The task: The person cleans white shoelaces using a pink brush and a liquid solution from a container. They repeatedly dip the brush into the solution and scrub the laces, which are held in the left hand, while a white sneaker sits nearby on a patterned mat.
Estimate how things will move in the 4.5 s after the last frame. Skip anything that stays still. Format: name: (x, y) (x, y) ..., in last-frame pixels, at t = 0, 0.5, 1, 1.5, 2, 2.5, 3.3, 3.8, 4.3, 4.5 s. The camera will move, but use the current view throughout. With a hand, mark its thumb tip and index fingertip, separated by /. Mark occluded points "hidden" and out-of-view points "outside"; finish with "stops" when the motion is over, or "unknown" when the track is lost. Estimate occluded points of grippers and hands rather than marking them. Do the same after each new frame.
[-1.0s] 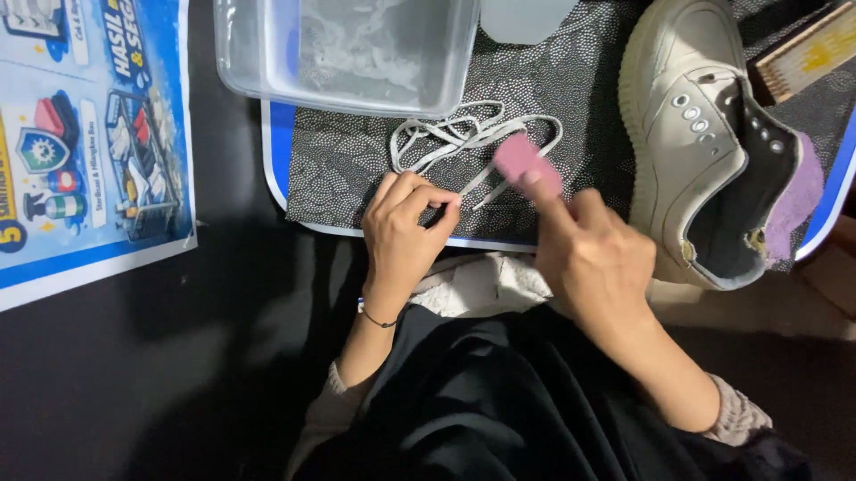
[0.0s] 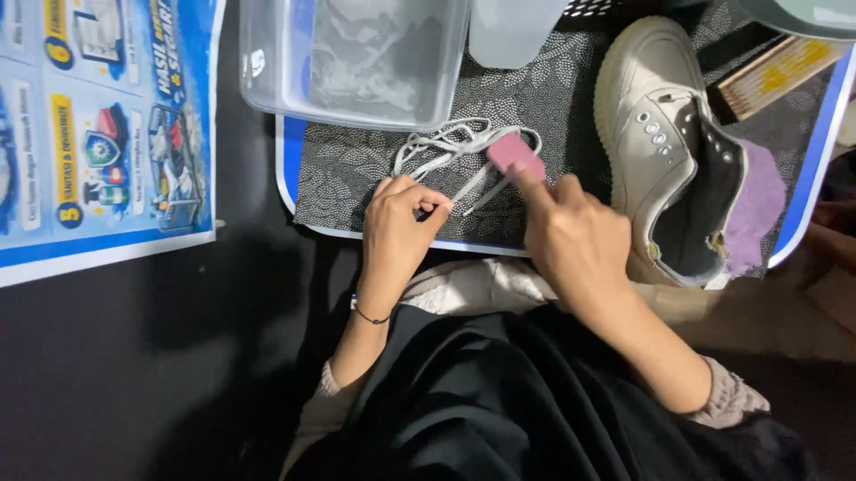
pink scrub brush: (526, 170) (524, 168) (517, 173) (504, 175) (499, 188) (484, 204) (483, 218) (515, 170) (513, 174) (477, 220)
right hand: (542, 206)/(521, 182) (545, 198)/(519, 172) (538, 206)/(514, 181) (530, 212)/(506, 187) (520, 223)/(504, 211) (509, 231)/(485, 218) (506, 245)/(483, 229) (533, 203)/(509, 173) (533, 205)/(503, 175) (503, 254)/(475, 233)

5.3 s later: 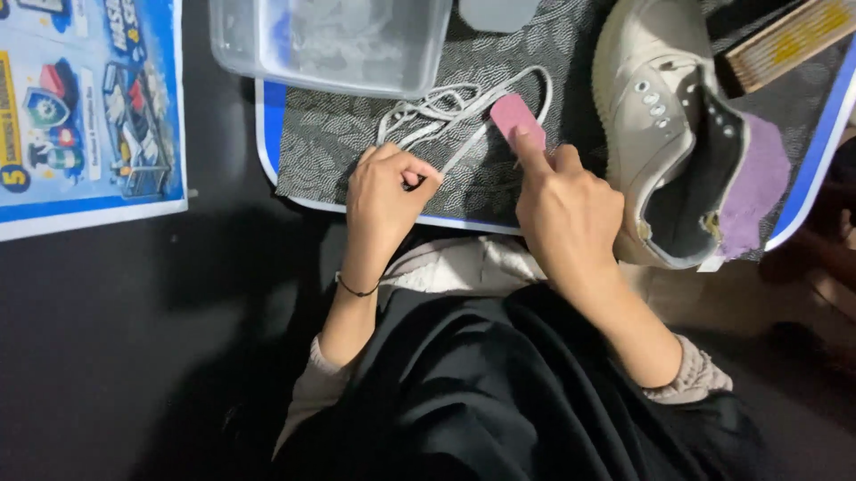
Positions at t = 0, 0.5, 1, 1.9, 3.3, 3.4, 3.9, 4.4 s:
pink scrub brush: (526, 135) (494, 151) (476, 180) (535, 128) (753, 101) (759, 104) (808, 124) (808, 124)
white shoelace: (460, 114) (458, 113) (465, 114) (463, 113) (471, 113) (471, 113) (502, 167) (500, 188)
left hand: (435, 180)/(429, 179) (433, 181)/(429, 177) (435, 181)/(430, 176) (436, 179)/(429, 178) (508, 165)/(515, 137) (524, 185)/(497, 155) (576, 238)/(566, 241) (548, 240)/(546, 229)
right hand: (543, 173)/(519, 139) (510, 186)/(497, 171) (499, 216)/(477, 202) (544, 167)/(528, 127) (765, 114)/(799, 57) (770, 117)/(797, 65) (690, 250)/(676, 196) (570, 253)/(564, 243)

